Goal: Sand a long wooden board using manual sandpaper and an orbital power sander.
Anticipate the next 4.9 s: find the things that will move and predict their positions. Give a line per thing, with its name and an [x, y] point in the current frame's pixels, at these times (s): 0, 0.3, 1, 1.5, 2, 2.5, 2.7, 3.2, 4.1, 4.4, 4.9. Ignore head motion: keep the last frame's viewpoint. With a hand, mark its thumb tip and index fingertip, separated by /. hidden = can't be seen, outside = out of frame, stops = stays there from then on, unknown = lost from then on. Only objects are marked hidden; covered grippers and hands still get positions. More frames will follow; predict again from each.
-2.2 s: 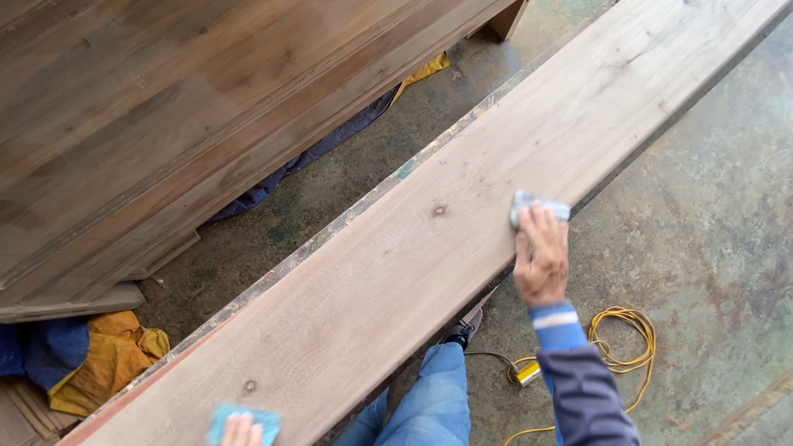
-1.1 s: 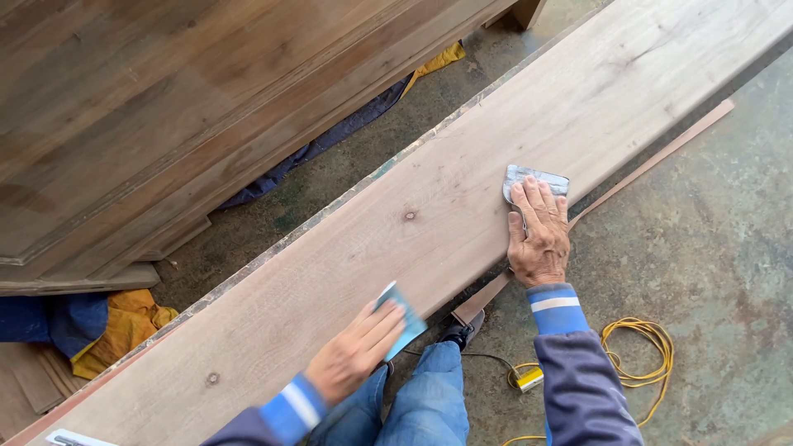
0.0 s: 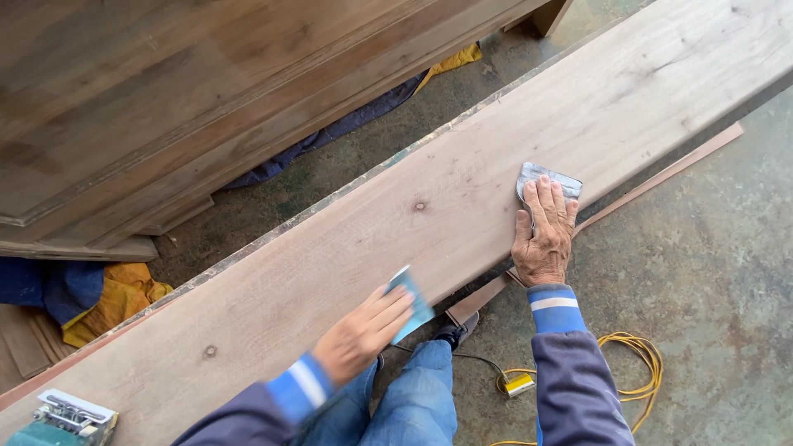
blue sandpaper piece: [406, 305] [459, 273] [453, 225] [433, 207] [385, 218] [357, 224] [390, 196] [397, 196] [160, 427] [168, 434] [304, 264]
grey-white folded sandpaper: [548, 187] [547, 188] [546, 190] [544, 192] [542, 190] [543, 189] [542, 188] [544, 190] [358, 206] [215, 321] [486, 211]
left hand: [385, 325]/[409, 303] [446, 294]/[463, 276] [440, 243]/[456, 225] [422, 222]/[436, 206] [370, 234]/[390, 216] [345, 241]/[360, 224] [378, 216]/[393, 195] [391, 218]/[399, 198] outside/[155, 437] outside [307, 286]/[312, 263]
right hand: [520, 211]/[527, 186] [521, 210]/[528, 184] [519, 214]/[526, 187] [517, 216]/[524, 189] [515, 215]/[521, 189] [515, 214]/[522, 189] [514, 215]/[522, 188] [520, 214]/[526, 188] [345, 236]/[339, 217] [256, 342]/[191, 329] [460, 229]/[475, 202]

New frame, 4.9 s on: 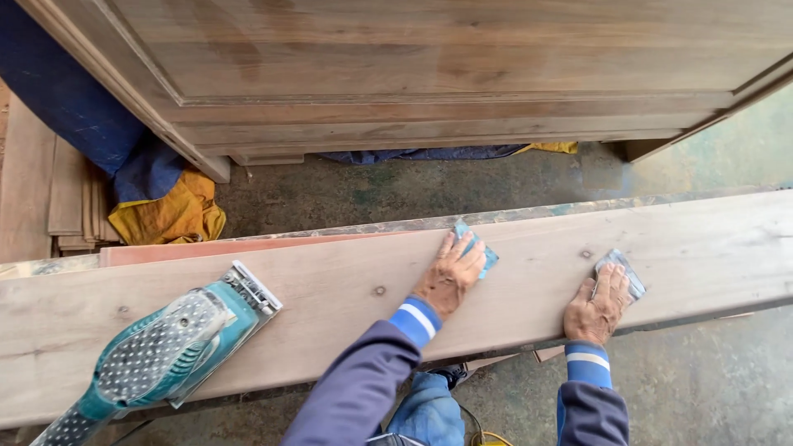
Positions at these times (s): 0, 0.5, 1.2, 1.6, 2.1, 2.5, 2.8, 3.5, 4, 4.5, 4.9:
blue sandpaper piece: [472, 250] [524, 245] [474, 300] [329, 324] [278, 359] [363, 346] [401, 346] [329, 315] [464, 280] [619, 269] [608, 285]
grey-white folded sandpaper: [619, 276] [616, 280] [619, 282] [622, 280] [500, 318] [539, 308] [619, 292] [567, 281] [532, 274] [699, 266] outside
left hand: [466, 270]/[479, 253] [515, 263]/[529, 249] [471, 319]/[475, 300] [336, 343]/[338, 326] [287, 382]/[289, 364] [357, 367]/[367, 352] [383, 372]/[398, 355] [332, 343]/[336, 325] [472, 308]/[481, 288] [609, 294]/[631, 277] [604, 307]/[627, 283]
right hand: [589, 280]/[609, 265] [588, 294]/[603, 272] [591, 291]/[607, 270] [596, 290]/[614, 271] [494, 343]/[476, 315] [535, 337]/[522, 306] [593, 308]/[604, 287] unknown

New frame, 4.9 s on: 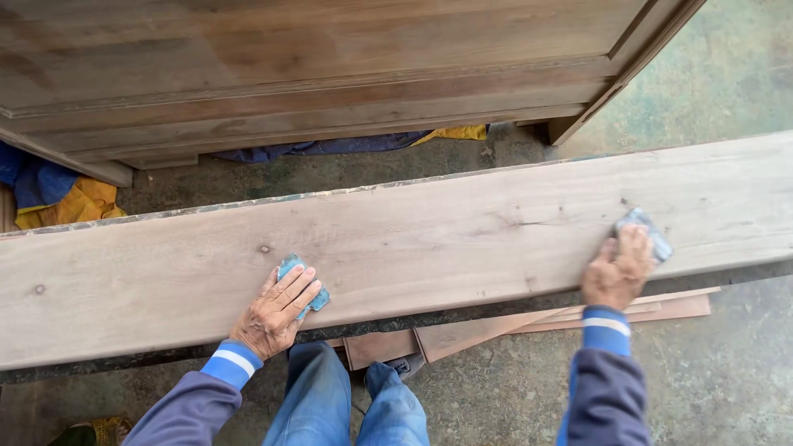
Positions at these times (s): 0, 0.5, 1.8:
blue sandpaper piece: [301, 286] [325, 275] [347, 233]
grey-white folded sandpaper: [643, 237] [570, 249] [614, 247]
left hand: [302, 311]/[319, 284] [337, 293]/[346, 271] [354, 253]/[361, 233]
right hand: [584, 237]/[593, 219] [539, 270]/[545, 242] [581, 261]/[598, 240]

